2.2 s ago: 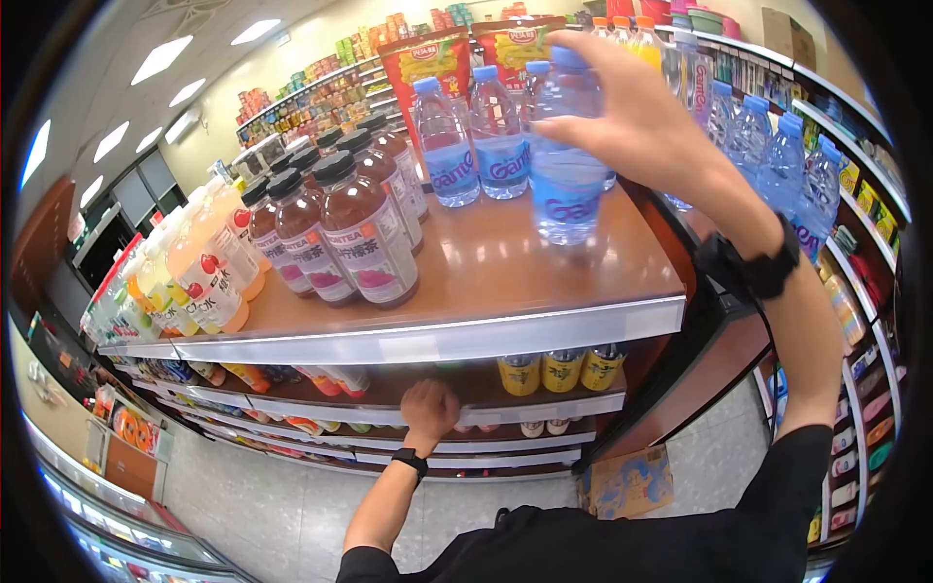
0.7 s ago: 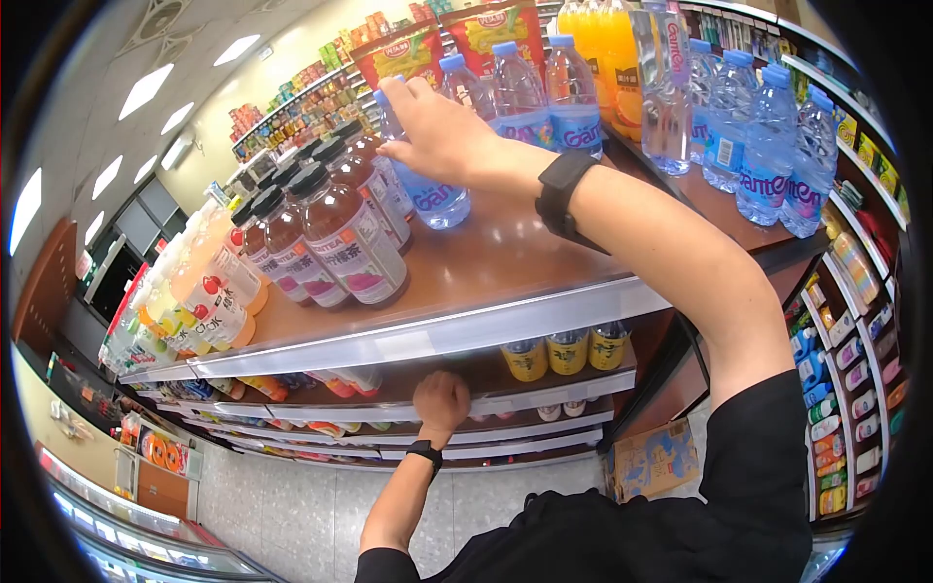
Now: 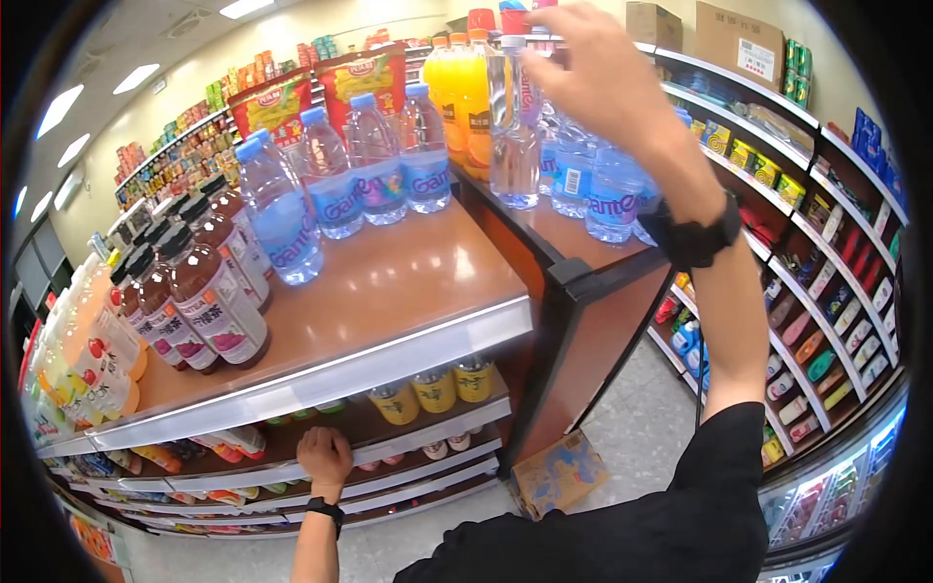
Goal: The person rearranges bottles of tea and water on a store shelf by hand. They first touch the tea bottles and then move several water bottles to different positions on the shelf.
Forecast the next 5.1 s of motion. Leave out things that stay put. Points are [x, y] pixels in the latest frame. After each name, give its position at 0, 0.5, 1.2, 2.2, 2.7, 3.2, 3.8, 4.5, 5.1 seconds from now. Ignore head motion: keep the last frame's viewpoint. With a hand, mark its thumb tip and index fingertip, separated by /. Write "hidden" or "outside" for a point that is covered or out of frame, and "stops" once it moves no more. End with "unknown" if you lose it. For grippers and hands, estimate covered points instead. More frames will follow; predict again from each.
blue-capped water bottle: [615, 181] [615, 181] [538, 144] [328, 212] [331, 208] [328, 194] stops
blue-capped water bottle: [650, 208] [650, 208] [650, 208] [650, 208] [650, 208] [650, 208] [658, 181] [402, 189] [373, 182]
right hand: [525, 51]/[533, 23] [597, 129]/[601, 87] [526, 73]/[526, 52] [287, 140]/[295, 120] [287, 135]/[298, 112] [637, 48]/[648, 33] [652, 148]/[681, 102] [383, 158]/[410, 97] [360, 146]/[376, 112]

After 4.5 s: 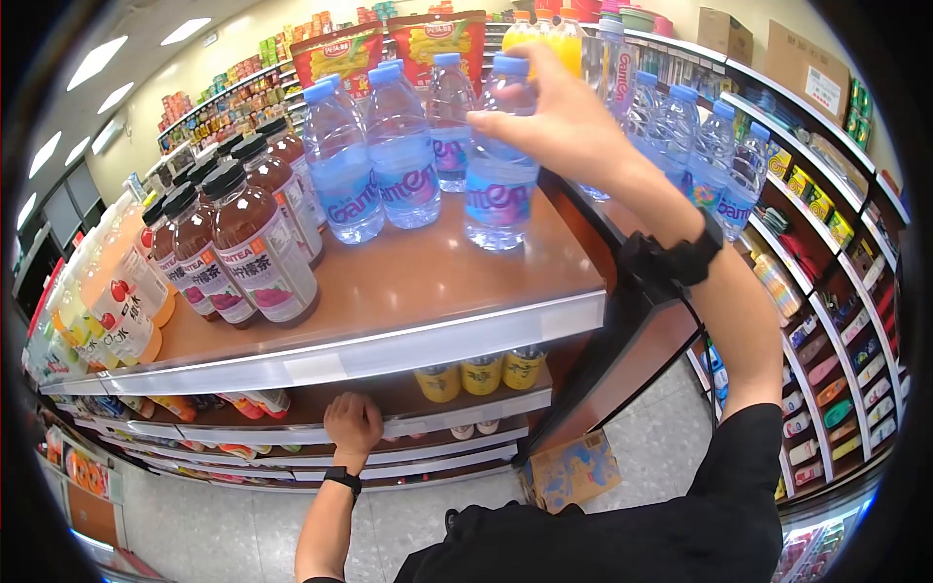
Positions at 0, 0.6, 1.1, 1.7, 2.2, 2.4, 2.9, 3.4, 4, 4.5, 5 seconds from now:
blue-capped water bottle: [501, 156] [461, 144] stops
blue-capped water bottle: [744, 182] [744, 182] [744, 182] [744, 182] [744, 182] [741, 184] [753, 181] [553, 157] [525, 138] stops
right hand: [479, 120]/[511, 62] [448, 104]/[468, 72] [458, 167]/[492, 102] [462, 173]/[493, 133] [759, 106]/[773, 97] [736, 158]/[743, 146] [743, 151]/[765, 138] [527, 128]/[564, 107] [496, 120]/[536, 90] [701, 59]/[705, 55] [704, 142]/[723, 124]

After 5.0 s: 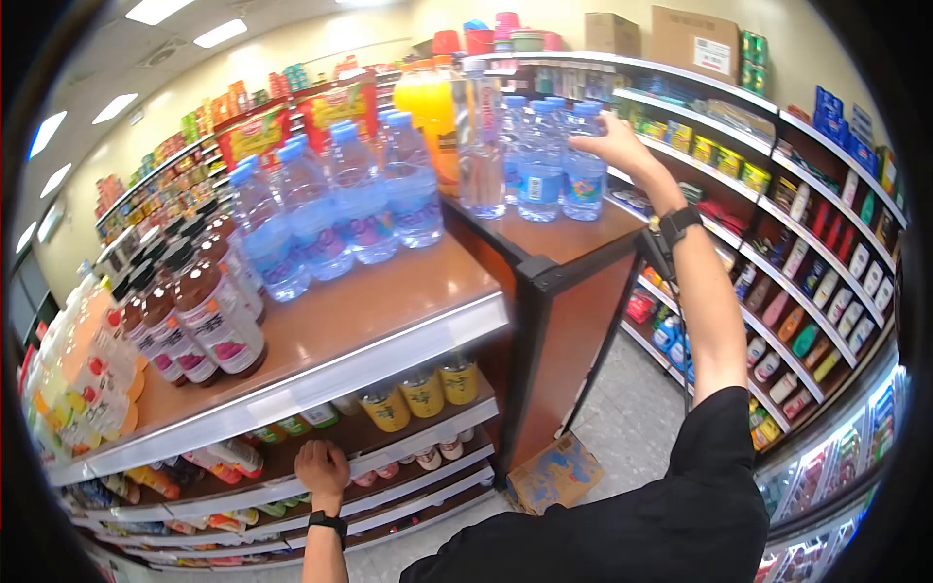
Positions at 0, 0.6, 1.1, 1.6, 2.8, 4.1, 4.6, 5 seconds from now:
water bottle with colorful label: [585, 163] [580, 149] [314, 241] [262, 259] stops
blue-capped water bottle: [539, 163] [539, 163] [539, 163] [539, 163] [539, 163] [359, 230] [319, 233] [319, 233]
right hand: [574, 142]/[593, 120] [575, 123]/[588, 91] [281, 224]/[302, 170] [232, 242]/[256, 196] [470, 66]/[487, 47] [331, 221]/[363, 160] [296, 228]/[333, 176] [396, 107]/[415, 96]

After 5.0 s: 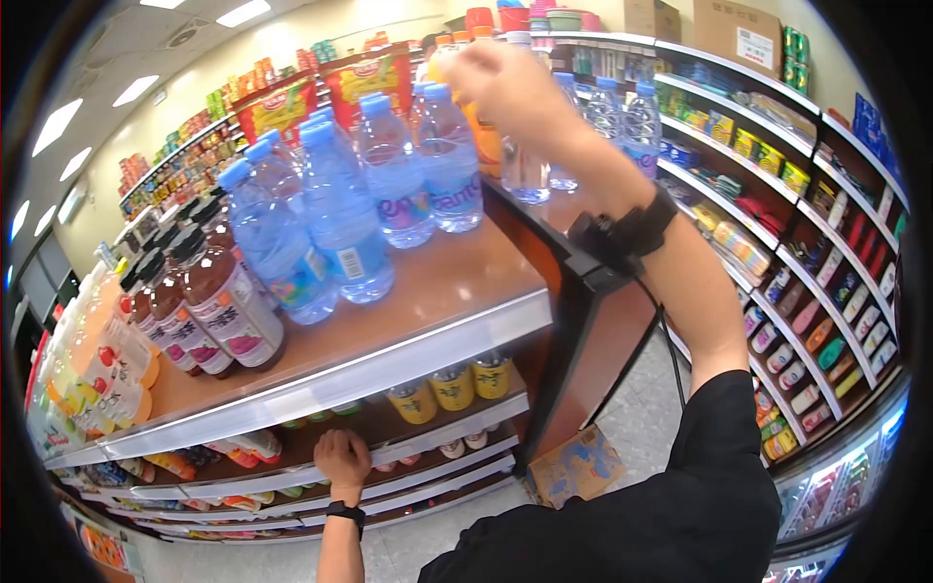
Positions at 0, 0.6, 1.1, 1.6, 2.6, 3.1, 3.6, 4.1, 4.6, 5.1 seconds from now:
blue-capped water bottle: [640, 131] [638, 144] [638, 151] [451, 203] [408, 193] stops
blue-capped water bottle: [605, 117] [605, 117] [605, 117] [605, 117] [605, 117] [605, 117] [602, 137] [618, 146] [502, 179] [475, 176]
right hand: [436, 75]/[456, 66] [623, 115]/[645, 97] [624, 119]/[642, 106] [418, 175]/[442, 133] [420, 226]/[440, 170] [455, 199]/[469, 156] [598, 115]/[628, 97] [605, 131]/[631, 106] [486, 168]/[500, 133] [456, 162]/[475, 118]

